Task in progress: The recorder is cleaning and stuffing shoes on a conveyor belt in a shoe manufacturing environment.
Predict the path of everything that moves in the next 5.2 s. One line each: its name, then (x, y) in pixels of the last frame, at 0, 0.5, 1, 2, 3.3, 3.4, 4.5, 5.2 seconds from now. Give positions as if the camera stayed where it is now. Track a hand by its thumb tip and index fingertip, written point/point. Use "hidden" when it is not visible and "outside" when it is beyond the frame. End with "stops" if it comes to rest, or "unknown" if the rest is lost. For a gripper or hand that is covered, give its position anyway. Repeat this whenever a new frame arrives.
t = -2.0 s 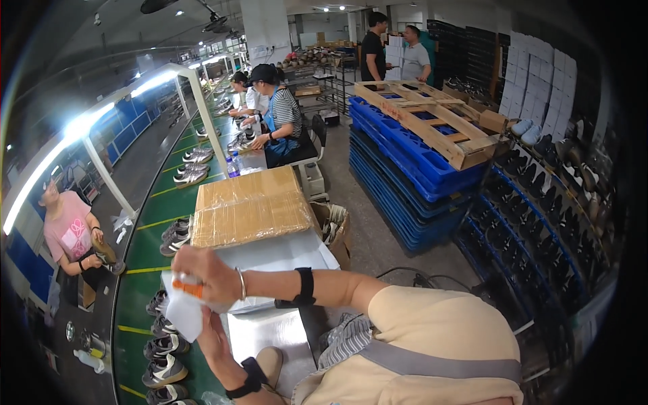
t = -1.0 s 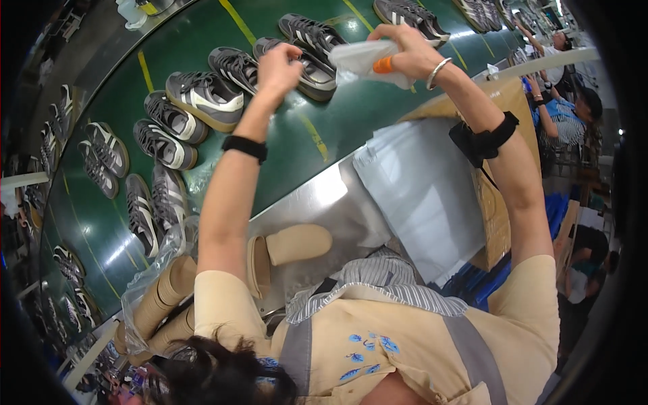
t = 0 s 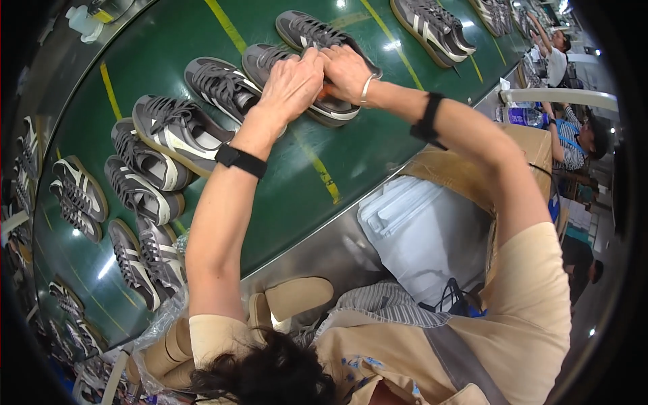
white tissue paper sheet: hidden hidden hidden hidden (515, 297) (513, 287) (499, 15) (428, 45)
left hand: (316, 75)/(312, 70) (352, 144)/(315, 39) outside (299, 364)/(296, 355) (436, 265)/(470, 220) (436, 242)/(452, 179) (520, 24)/outside (403, 27)/(399, 13)
right hand: (321, 85)/(319, 63) (308, 85)/(305, 60) (318, 319)/(310, 321) (333, 345)/(336, 334) (500, 374)/(561, 356) (513, 364)/(567, 343) (498, 59)/(506, 11) (450, 50)/(448, 36)

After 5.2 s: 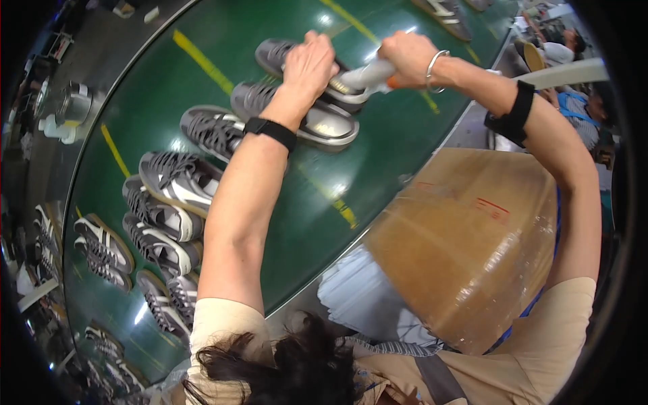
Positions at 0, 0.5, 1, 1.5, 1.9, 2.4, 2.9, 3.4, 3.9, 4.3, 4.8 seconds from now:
grey sneaker with white stripes: (182, 180) (182, 180) (182, 180) (182, 180) (182, 180) (182, 180) hidden hidden hidden (295, 72) (170, 193)
grey sneaker with white stripes: (215, 132) (215, 132) (215, 132) (215, 132) (215, 132) (215, 132) hidden hidden hidden (317, 40) (183, 163)
grey sneaker with white stripes: (157, 245) (157, 245) (157, 245) (167, 213) (112, 285) (112, 235) (149, 216) stops
grey sneaker with white stripes: (162, 211) (162, 211) (162, 211) (159, 172) (103, 252) (123, 205) hidden hidden hidden (144, 209) (144, 209)
grey sneaker with white stripes: (187, 294) (187, 294) (187, 294) (186, 289) (120, 317) (135, 311) stops
grey sneaker with white stripes: (164, 306) (164, 306) (164, 306) (157, 291) (104, 321) hidden hidden hidden hidden (130, 328) (130, 328)
left hand: (330, 62)/(320, 46) (329, 59)/(329, 52) (202, 259)/(195, 254) (177, 317)/(168, 313) (122, 338)/(119, 337) (105, 360)/(84, 352) (104, 386)/(66, 367) unknown
right hand: (396, 73)/(390, 52) (347, 76)/(337, 55) (381, 33)/(359, 13) (192, 211)/(190, 189) (130, 300)/(131, 289) (92, 229)/(83, 206) (93, 230)/(89, 222) (153, 280)/(146, 279) (310, 83)/(344, 54) (316, 81)/(308, 70) (186, 275)/(175, 273)

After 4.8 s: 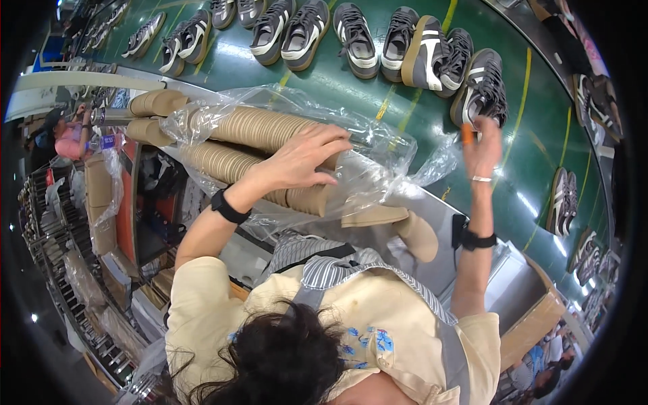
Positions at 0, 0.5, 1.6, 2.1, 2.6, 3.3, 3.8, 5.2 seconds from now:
white tissue paper sheet: hidden hidden hidden (496, 337) (533, 255) (514, 170) (492, 143) hidden
brown cardboard shoe insert: hidden (372, 164) (503, 245) hidden hidden hidden hidden hidden
grey sneaker with white stripes: (476, 89) (482, 88) (482, 88) (482, 88) (482, 88) (482, 88) (487, 90) (495, 106)
grey sneaker with white stripes: (495, 99) (499, 126) stops
left hand: (335, 181)/(352, 144) (322, 180)/(349, 136) (494, 266)/(504, 253) (500, 288)/(505, 279) (523, 250)/(532, 239) (495, 125)/(500, 110) (493, 117)/(496, 108) (253, 192)/(257, 168)
right hand: (470, 126)/(477, 118) (396, 181)/(396, 178) (494, 280)/(500, 272) (533, 309)/(562, 328) (524, 282)/(541, 300) (507, 183)/(524, 177) (493, 144)/(509, 138) (266, 189)/(269, 186)

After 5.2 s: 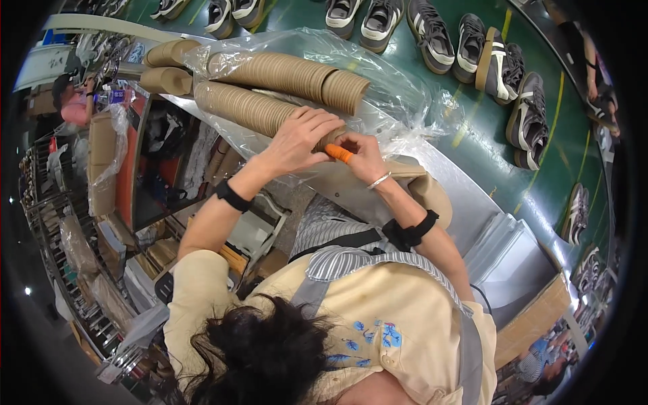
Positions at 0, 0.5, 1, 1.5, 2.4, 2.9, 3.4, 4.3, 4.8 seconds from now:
white tissue paper sheet: hidden hidden (474, 280) (522, 246) (561, 227) (545, 164) (554, 189) (540, 174) (529, 166)
brown cardboard shoe insert: (332, 139) (401, 191) (523, 266) (561, 223) hidden hidden hidden hidden hidden
left hand: (328, 151)/(340, 124) (384, 203)/(398, 180) (509, 272)/(516, 261) (524, 253)/(535, 242) (563, 146)/(563, 136) (549, 160)/(554, 158) (550, 197)/(560, 169) (539, 147)/(549, 141) (547, 149)/(554, 141)
right hand: (336, 150)/(339, 148) (458, 216)/(468, 212) (487, 284)/(500, 285) (528, 242)/(552, 239) (572, 244)/(586, 277) (565, 204)/(584, 232) (563, 155)/(586, 156) (547, 178)/(551, 175) (530, 169)/(541, 160)

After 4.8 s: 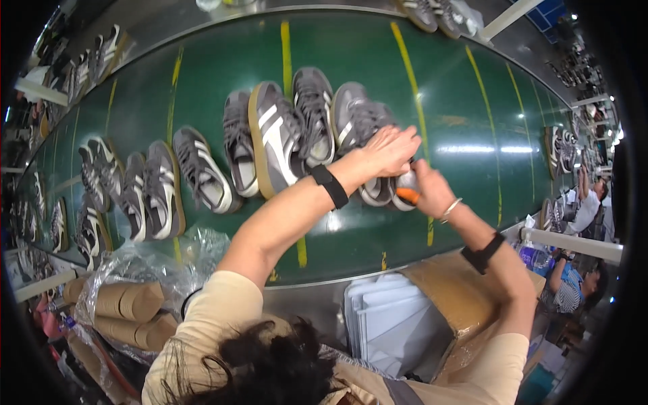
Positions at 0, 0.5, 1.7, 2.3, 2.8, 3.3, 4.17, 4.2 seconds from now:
white tissue paper sheet: hidden hidden hidden hidden hidden (378, 348) (309, 383) (314, 386)
brown cardboard shoe insert: hidden hidden hidden (153, 328) (142, 357) (234, 389) hidden hidden
grey sneaker with white stripes: (393, 152) (418, 167) stops
grey sneaker with white stripes: (274, 137) (274, 137) (290, 315) (258, 347) stops
grey sneaker with white stripes: (314, 113) (314, 113) (329, 283) (275, 304) stops
left hand: (410, 165)/(412, 147) outside outside/(135, 395) (158, 337)/(140, 319) (154, 366)/(144, 345) (244, 400)/(243, 385) (311, 383)/(325, 375) (305, 385)/(322, 377)
right hand: (408, 193)/(417, 169) (380, 162)/(384, 133) (329, 322)/(331, 306) (156, 325)/(156, 321) (153, 365)/(151, 363) (387, 377)/(395, 376) (291, 378)/(304, 388) (289, 379)/(295, 391)

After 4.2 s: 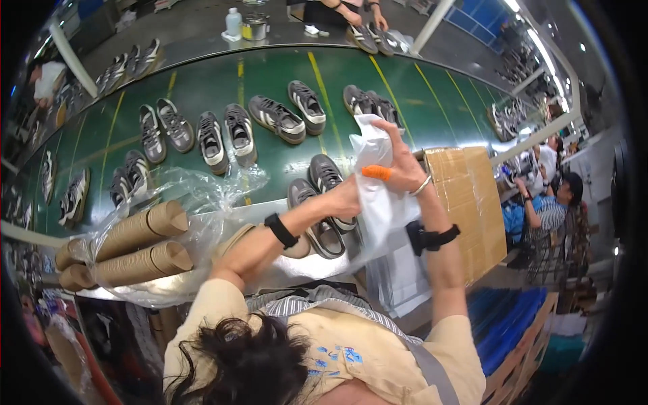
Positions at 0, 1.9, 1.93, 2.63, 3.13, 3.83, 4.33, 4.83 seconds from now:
white tissue paper sheet: (379, 182) (320, 113) (321, 114) hidden hidden hidden hidden hidden
brown cardboard shoe insert: hidden hidden hidden hidden hidden (134, 219) (133, 229) (208, 189)
grey sneaker with white stripes: (240, 135) (240, 135) (240, 135) (240, 135) (247, 129) (221, 130) stops
grey sneaker with white stripes: (212, 142) (212, 142) (212, 142) (212, 142) (220, 139) (198, 127) stops
grey sneaker with white stripes: (307, 106) (306, 99) (306, 99) (311, 101) (315, 98) (264, 108) (273, 115) (273, 115)
grey sneaker with white stripes: (276, 118) (276, 118) (276, 118) (276, 118) (276, 118) (249, 127) stops
left hand: (370, 209)/(379, 190) (313, 102)/(312, 93) (313, 102)/(312, 93) (307, 99)/(303, 91) (246, 144)/(231, 138) (133, 220)/(130, 195) (146, 247)/(144, 219) (228, 187)/(229, 175)
right hand: (363, 166)/(373, 123) (320, 114)/(326, 106) (320, 115)/(327, 106) (322, 116)/(328, 100) (315, 124)/(324, 110) (262, 138)/(263, 125) (156, 234)/(156, 232) (367, 233)/(369, 232)

